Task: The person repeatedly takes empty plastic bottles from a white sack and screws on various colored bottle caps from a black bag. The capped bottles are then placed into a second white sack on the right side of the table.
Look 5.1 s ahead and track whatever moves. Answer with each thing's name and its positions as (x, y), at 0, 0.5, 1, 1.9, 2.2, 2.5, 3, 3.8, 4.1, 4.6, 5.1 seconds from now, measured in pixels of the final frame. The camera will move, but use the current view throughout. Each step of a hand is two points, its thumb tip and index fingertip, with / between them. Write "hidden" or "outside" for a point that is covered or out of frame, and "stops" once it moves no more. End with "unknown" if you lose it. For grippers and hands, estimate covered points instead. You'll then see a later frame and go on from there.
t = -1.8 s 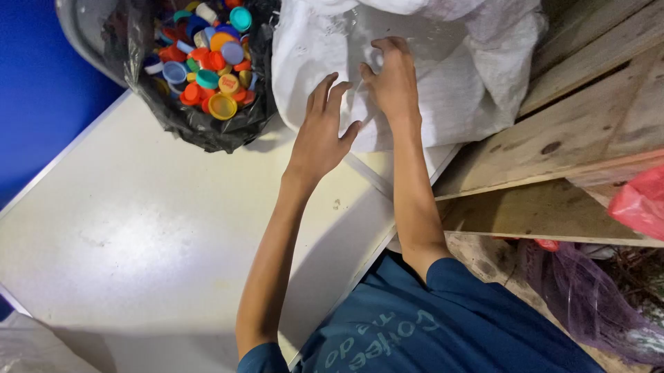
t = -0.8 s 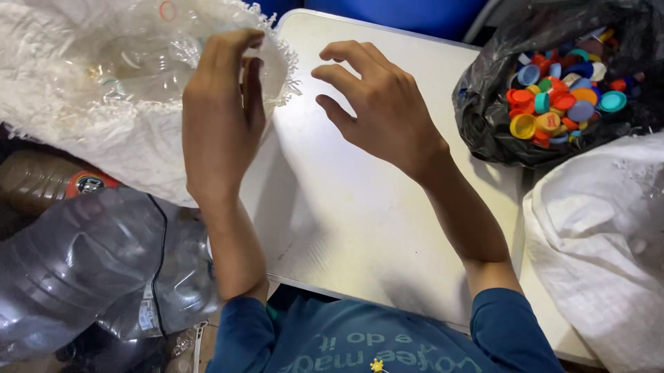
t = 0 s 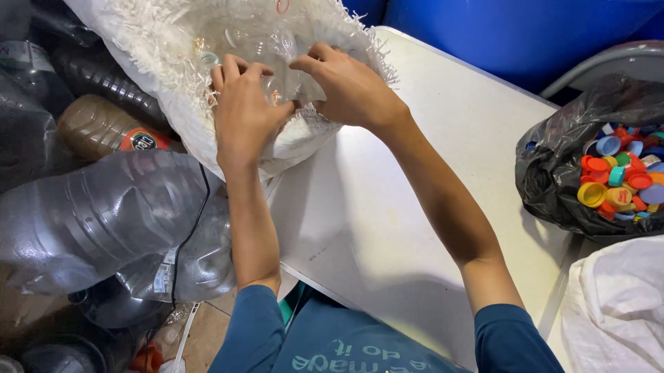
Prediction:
clear plastic bottle with yellow neck ring: (285, 88) (257, 74) (547, 120) (573, 148) (567, 153) (565, 163) (566, 170) (558, 179) (557, 181) (570, 186) (574, 178)
left hand: (296, 107)/(268, 76) (263, 91)/(262, 77) (498, 184)/(551, 134) (577, 190)/(589, 137) (561, 187)/(582, 139) (552, 187)/(587, 148) (553, 192)/(584, 157) (541, 200)/(577, 163) (538, 198)/(577, 162) (548, 208)/(592, 169) (564, 204)/(605, 158)
right hand: (323, 111)/(292, 67) (380, 130)/(379, 108) (613, 150)/(620, 90) (632, 191)/(654, 169) (637, 188)/(658, 174) (657, 182)/outside (662, 192)/outside outside outside (657, 197)/outside outside

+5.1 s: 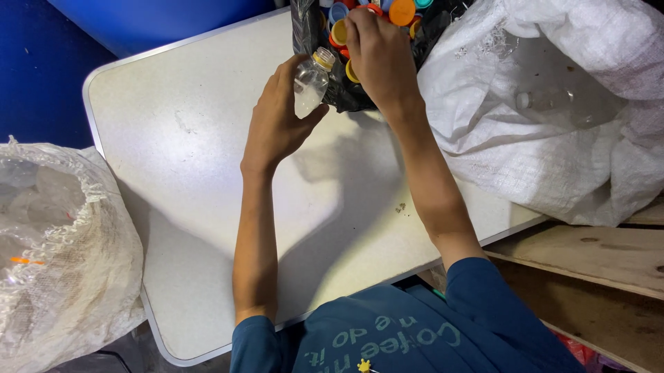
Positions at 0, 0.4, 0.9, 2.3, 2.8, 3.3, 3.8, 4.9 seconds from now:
clear plastic bottle with yellow neck ring: (309, 87) (298, 88) (283, 110) (270, 123) (283, 113) (310, 92) (513, 127) hidden
yellow bottle cap: hidden (313, 46) (301, 72) (314, 86) (298, 91) (351, 56) (532, 115) hidden
left hand: (328, 109)/(305, 54) (322, 110)/(296, 55) (296, 132)/(293, 71) (306, 114)/(296, 85) (305, 124)/(298, 87) (303, 119)/(287, 69) (427, 140)/(439, 105) (449, 116)/(468, 79)
right hand: (345, 19)/(351, 20) (317, 42)/(322, 35) (315, 77)/(313, 64) (304, 60)/(305, 61) (299, 116)/(288, 81) (341, 82)/(339, 48) (473, 124)/(511, 106) (508, 63)/(520, 71)

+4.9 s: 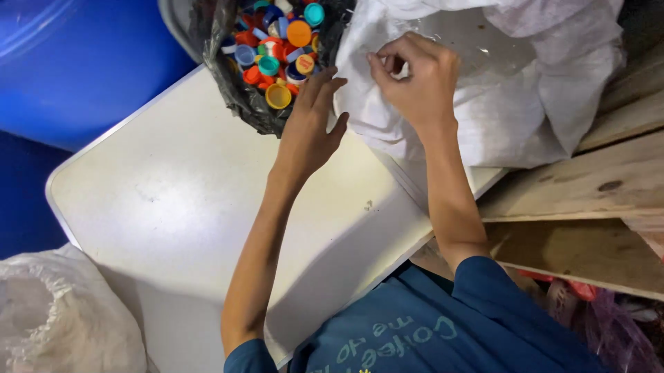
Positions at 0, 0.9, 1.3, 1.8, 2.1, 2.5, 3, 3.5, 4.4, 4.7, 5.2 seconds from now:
crumpled clear bottle with red neck ring: hidden hidden outside (3, 279) (131, 186) (173, 176) (218, 168) (214, 172) (185, 185) (179, 162) (188, 156)
red bottle cap: hidden hidden hidden hidden hidden hidden hidden (177, 127) (149, 182) (146, 165) (159, 177)
left hand: (346, 117)/(343, 81) outside outside (45, 315)/outside (101, 184)/(94, 169) (158, 148)/(147, 155) (214, 135)/(197, 135) (224, 147)/(189, 138) (209, 177)/(164, 154) (199, 157)/(155, 139) (205, 156)/(165, 141)
right hand: (371, 56)/(384, 59) outside outside (41, 264)/(7, 199) (156, 191)/(164, 156) (196, 204)/(182, 164) (234, 112)/(226, 97) (220, 108)/(212, 90) (196, 163)/(190, 146) (185, 143)/(190, 141) (187, 140)/(198, 135)

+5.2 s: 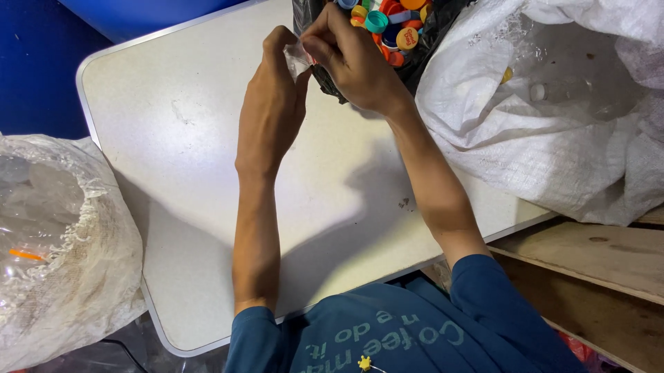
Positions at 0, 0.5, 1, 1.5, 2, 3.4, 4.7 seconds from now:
crumpled clear bottle with red neck ring: (297, 62) (301, 71) (286, 78) (372, 59) (574, 80) hidden (514, 55)
red bottle cap: (311, 57) (316, 64) (310, 61) (414, 46) (594, 92) (514, 68) (514, 68)
left hand: (310, 70)/(285, 34) (312, 81)/(288, 44) (306, 86)/(269, 32) (389, 105)/(375, 47) (559, 125)/(575, 68) outside outside
right hand: (305, 43)/(313, 44) (308, 48)/(317, 53) (290, 82)/(302, 56) (381, 73)/(397, 10) (595, 89)/(647, 60) (140, 178)/(120, 158) (161, 164)/(143, 141)

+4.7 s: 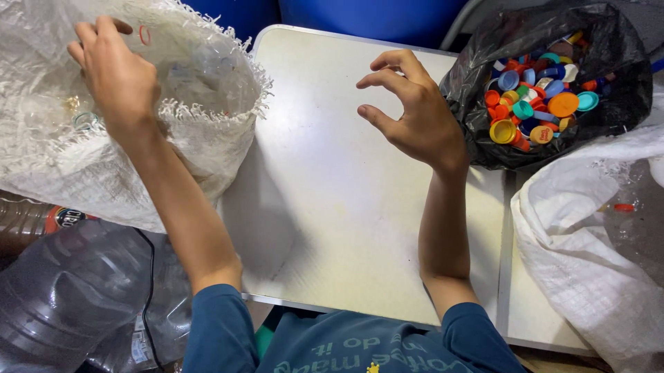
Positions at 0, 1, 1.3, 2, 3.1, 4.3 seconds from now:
small clear bottle with red neck ring: hidden (398, 80) (488, 104) (464, 87) (466, 101) (450, 99)
red bottle cap: hidden hidden hidden hidden (584, 69) (498, 88)
left hand: (139, 58)/(118, 32) (419, 100)/(427, 60) (499, 104)/(508, 63) (506, 96)/(481, 101) (496, 106)/(457, 129) (470, 105)/(449, 106)
right hand: (359, 111)/(363, 88) (436, 129)/(476, 68) (478, 122)/(514, 74) (599, 87)/(604, 90) (587, 67)/(580, 70) (474, 92)/(493, 78)

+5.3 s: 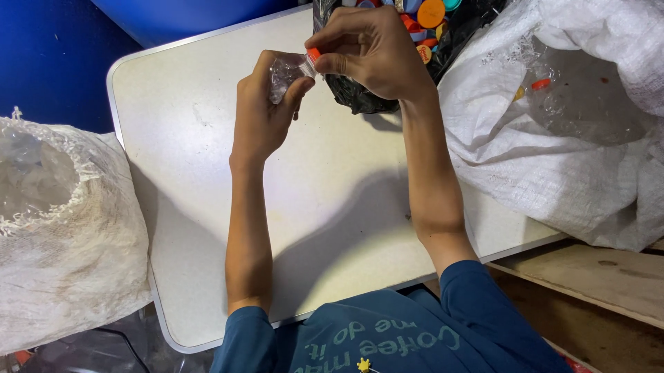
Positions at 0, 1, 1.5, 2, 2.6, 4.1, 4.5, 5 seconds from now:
small clear bottle with red neck ring: (287, 77) (532, 90) (581, 119) (553, 112) stops
red bottle cap: (314, 56) (569, 103) (577, 130) (567, 123) stops
crumpled clear bottle with white neck: hidden hidden hidden hidden hidden (225, 67) (244, 112) (276, 90)
left hand: (313, 79)/(304, 70) (460, 139)/(460, 104) (493, 127)/(494, 106) (226, 110)/(207, 100) outside (250, 101)/(140, 52) (269, 111)/(266, 84) (293, 100)/(272, 65)
right hand: (315, 68)/(308, 46) (528, 96)/(543, 75) (599, 85)/(619, 81) (430, 62)/(433, 54) (333, 80)/(346, 69) (276, 111)/(271, 50) (257, 111)/(268, 85) (364, 39)/(378, 21)

